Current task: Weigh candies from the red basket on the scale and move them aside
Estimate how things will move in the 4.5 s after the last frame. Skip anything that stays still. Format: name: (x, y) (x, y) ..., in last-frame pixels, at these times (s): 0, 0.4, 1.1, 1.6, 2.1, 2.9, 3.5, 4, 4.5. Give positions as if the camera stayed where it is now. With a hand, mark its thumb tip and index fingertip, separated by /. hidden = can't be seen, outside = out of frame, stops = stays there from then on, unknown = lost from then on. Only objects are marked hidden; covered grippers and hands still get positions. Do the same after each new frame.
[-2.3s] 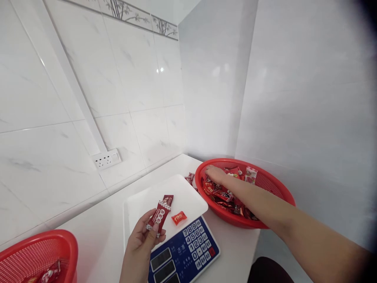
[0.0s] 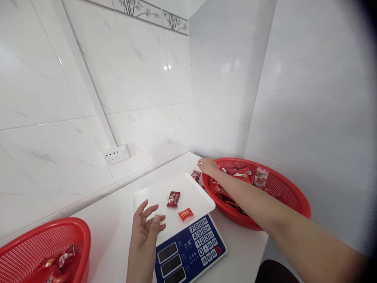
small maroon candy: (173, 199) (173, 199) (173, 199) (167, 203) stops
small orange-red candy: (186, 214) (186, 214) (178, 211) (174, 211) stops
red square packet: hidden hidden hidden hidden hidden (237, 176) (193, 198) (183, 199) (183, 199)
red packet with white label: hidden hidden hidden hidden hidden (248, 194) (215, 213) (203, 212) (190, 238)
left hand: (156, 211)/(148, 201) (159, 219)/(155, 209) (158, 226)/(163, 213) (160, 224)/(163, 207) (162, 219)/(157, 205) (170, 219)/(164, 208) (166, 222)/(165, 209) (168, 229)/(169, 215) (189, 233)/(180, 209)
right hand: (198, 164)/(197, 164) (206, 179)/(201, 178) (182, 211)/(174, 212) (173, 202)/(165, 202) (235, 206)/(222, 189) (236, 179)/(234, 176) (194, 197)/(192, 194) (191, 198)/(188, 190) (182, 213)/(176, 210)

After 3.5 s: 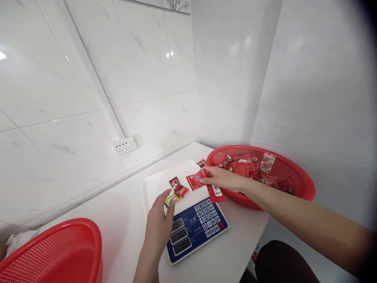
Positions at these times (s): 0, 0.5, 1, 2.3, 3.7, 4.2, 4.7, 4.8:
red square packet: (196, 180) (187, 182) (187, 182) (187, 184) (184, 184) stops
red packet with white label: (216, 192) (206, 193) (194, 211) (166, 192) (166, 190) stops
left hand: (173, 200)/(171, 190) (175, 206)/(175, 196) (193, 208)/(185, 190) (161, 196)/(162, 188) (162, 198)/(163, 190) (152, 193)/(152, 190) stops
right hand: (198, 179)/(196, 177) (195, 181)/(193, 175) (186, 192)/(180, 190) (196, 190)/(192, 185) (186, 192)/(181, 181) (233, 180)/(228, 173) (238, 186)/(240, 190) (239, 186)/(240, 191)

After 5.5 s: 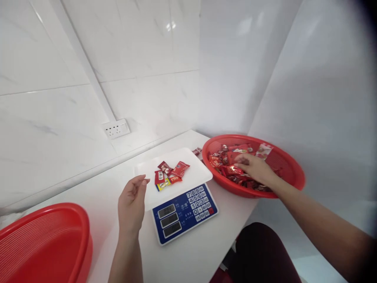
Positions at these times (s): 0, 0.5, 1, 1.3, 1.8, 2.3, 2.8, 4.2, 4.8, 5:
red candy with gold print: (234, 169) (226, 162) (173, 186) (173, 188) (174, 186) stops
left hand: (146, 180)/(145, 176) (150, 180)/(149, 177) (169, 186)/(166, 177) (172, 187)/(167, 179) (174, 188)/(169, 178) (166, 183)/(169, 181) (169, 185)/(169, 187) stops
right hand: (234, 164)/(237, 163) (232, 157)/(233, 157) (180, 175)/(180, 173) (175, 182)/(173, 187) (175, 184)/(178, 189) (179, 179)/(178, 188) (179, 181)/(177, 188) (180, 180)/(181, 189) stops

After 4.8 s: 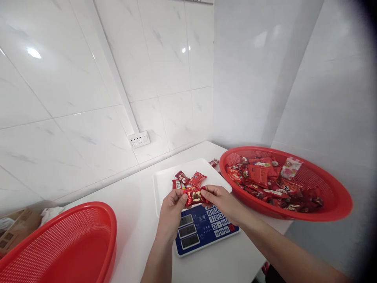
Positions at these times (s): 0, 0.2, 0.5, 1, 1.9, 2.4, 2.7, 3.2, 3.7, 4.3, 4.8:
red candy with gold print: (194, 197) (195, 196) (195, 196) (195, 197) (194, 192) (197, 193) (197, 192) (196, 194) (197, 194) (198, 198) (202, 190)
left hand: (188, 192)/(189, 197) (188, 193)/(189, 197) (188, 193)/(189, 196) (188, 192)/(189, 196) (187, 193)/(186, 192) (191, 195)/(187, 185) (192, 194)/(187, 183) (195, 195)/(186, 187) (191, 194)/(188, 187) (192, 195)/(191, 192) (170, 186)/(167, 183)
right hand: (199, 190)/(200, 199) (199, 190)/(200, 199) (199, 189)/(201, 198) (199, 189)/(201, 199) (201, 192)/(196, 192) (206, 189)/(201, 190) (203, 191)/(198, 181) (198, 200)/(194, 189) (202, 193)/(198, 192) (202, 195)/(203, 198) (208, 186)/(204, 175)

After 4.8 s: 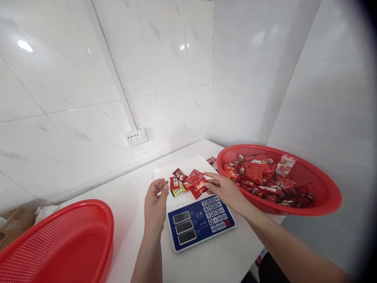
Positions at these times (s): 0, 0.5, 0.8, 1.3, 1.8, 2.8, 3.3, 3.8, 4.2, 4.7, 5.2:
yellow candy with blue ends: (178, 189) (178, 189) (178, 189) (178, 189) (178, 189) (178, 189) (178, 189) (189, 187) (221, 207) (218, 211) (215, 214)
left hand: (167, 183)/(165, 180) (153, 182)/(151, 180) (159, 183)/(157, 180) (201, 194)/(191, 174) (198, 182)/(196, 173) unknown
right hand: (205, 183)/(201, 172) (235, 185)/(230, 176) (250, 193)/(247, 185) (246, 195)/(244, 189) (247, 196)/(243, 189) (248, 198)/(243, 189) (247, 198)/(243, 190) (248, 194)/(243, 185) (222, 205)/(224, 215) (219, 207)/(223, 218) (217, 210)/(222, 222)

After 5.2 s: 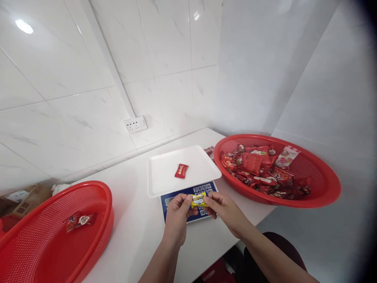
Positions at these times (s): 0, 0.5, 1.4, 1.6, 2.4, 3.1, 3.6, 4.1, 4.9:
yellow candy with blue ends: (199, 200) (201, 199) (201, 200) (201, 200) (203, 202) (212, 199) (200, 177) (205, 179) (208, 180)
left hand: (192, 194)/(194, 201) (196, 196)/(197, 199) (196, 197)/(196, 201) (195, 197)/(196, 198) (197, 199)/(194, 194) (205, 208)/(203, 185) (194, 188)/(189, 168) (202, 193)/(195, 168) (192, 185)/(177, 162)
right hand: (202, 196)/(207, 207) (203, 195)/(209, 206) (204, 197)/(208, 207) (205, 198)/(207, 206) (215, 202)/(204, 201) (229, 197)/(218, 179) unknown

